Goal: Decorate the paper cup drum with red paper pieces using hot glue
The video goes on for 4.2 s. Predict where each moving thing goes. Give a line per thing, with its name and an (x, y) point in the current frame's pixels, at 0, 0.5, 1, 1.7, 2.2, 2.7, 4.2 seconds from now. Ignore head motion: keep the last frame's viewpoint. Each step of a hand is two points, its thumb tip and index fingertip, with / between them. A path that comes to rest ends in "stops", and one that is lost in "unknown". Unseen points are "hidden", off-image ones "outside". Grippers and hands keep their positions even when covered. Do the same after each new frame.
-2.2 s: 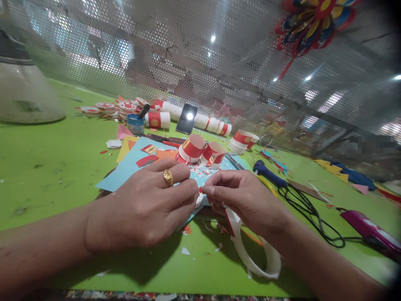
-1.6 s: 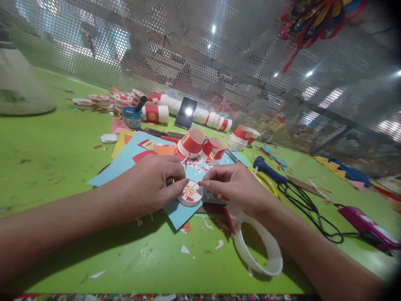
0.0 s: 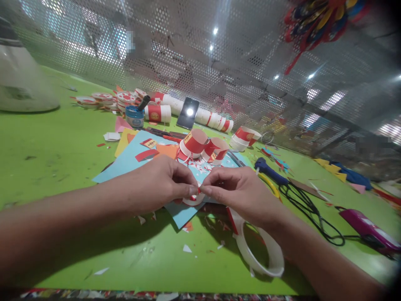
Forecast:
small red paper piece: (199, 190) (200, 190) (200, 193) (200, 198) (201, 195) (204, 186) (202, 188)
left hand: (202, 192)/(198, 201) (204, 192)/(198, 200) (202, 197)/(196, 203) (202, 199)/(193, 206) (200, 196)/(196, 201) (182, 172)/(185, 179) (195, 207)/(185, 189)
right hand: (201, 189)/(203, 197) (202, 190)/(203, 196) (200, 193)/(204, 199) (201, 196)/(206, 206) (204, 191)/(206, 200) (209, 184)/(209, 192) (208, 183)/(205, 195)

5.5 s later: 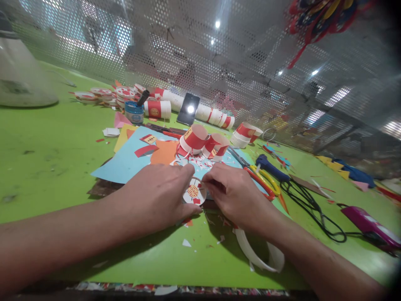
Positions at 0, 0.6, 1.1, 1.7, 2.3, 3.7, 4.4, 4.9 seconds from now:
right hand: (207, 184)/(205, 192) (206, 185)/(204, 192) (209, 181)/(206, 188) (202, 187)/(213, 190) (207, 184)/(215, 189) (208, 186)/(215, 190) (205, 186)/(211, 189) (205, 184)/(211, 187)

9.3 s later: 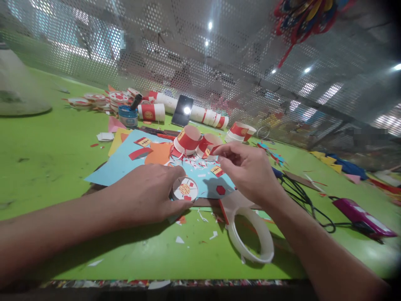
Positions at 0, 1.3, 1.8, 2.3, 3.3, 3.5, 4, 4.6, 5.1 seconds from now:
blue hot glue gun: (277, 174) (267, 164) (259, 162) (296, 134) (226, 170) (226, 170) (224, 176) (218, 179) (217, 179)
right hand: (222, 160)/(213, 160) (260, 150)/(260, 147) (257, 165)/(258, 163) (285, 142)/(279, 143) (229, 181)/(231, 192) (229, 179)/(232, 192) (228, 184)/(226, 195) (221, 190)/(221, 201) (221, 189)/(220, 202)

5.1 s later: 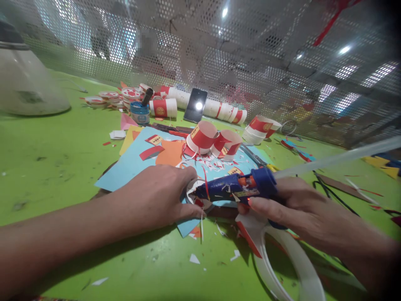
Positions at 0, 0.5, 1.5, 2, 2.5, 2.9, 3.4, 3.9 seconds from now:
round white paper cup drum: (198, 195) (198, 195) (198, 195) (198, 195) (200, 194) (200, 193) (200, 195) (197, 210)
blue hot glue gun: (239, 186) (239, 186) (240, 186) (270, 166) (292, 150) (306, 141) (276, 168) (282, 177)
left hand: (195, 208)/(187, 194) (197, 207)/(187, 194) (196, 206)/(187, 193) (197, 207)/(187, 194) (199, 208)/(188, 189) (201, 205)/(191, 184) (203, 215)/(193, 181) (175, 113)/(197, 150)

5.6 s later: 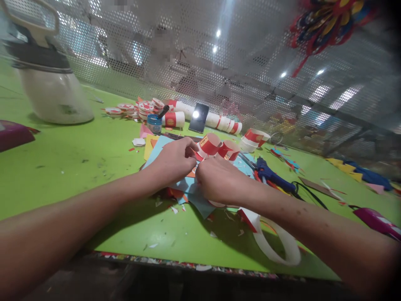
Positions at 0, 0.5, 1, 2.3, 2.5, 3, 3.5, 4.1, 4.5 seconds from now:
small red paper piece: (198, 157) (198, 157) (199, 156) (210, 160) (213, 162) (221, 167) (224, 172) stops
left hand: (189, 162)/(198, 154) (190, 161)/(199, 154) (188, 161)/(198, 154) (211, 164)/(209, 178) (216, 165)/(214, 177) (220, 169)/(219, 177) (226, 171)/(218, 186) (226, 176)/(219, 191) (228, 174)/(220, 190)

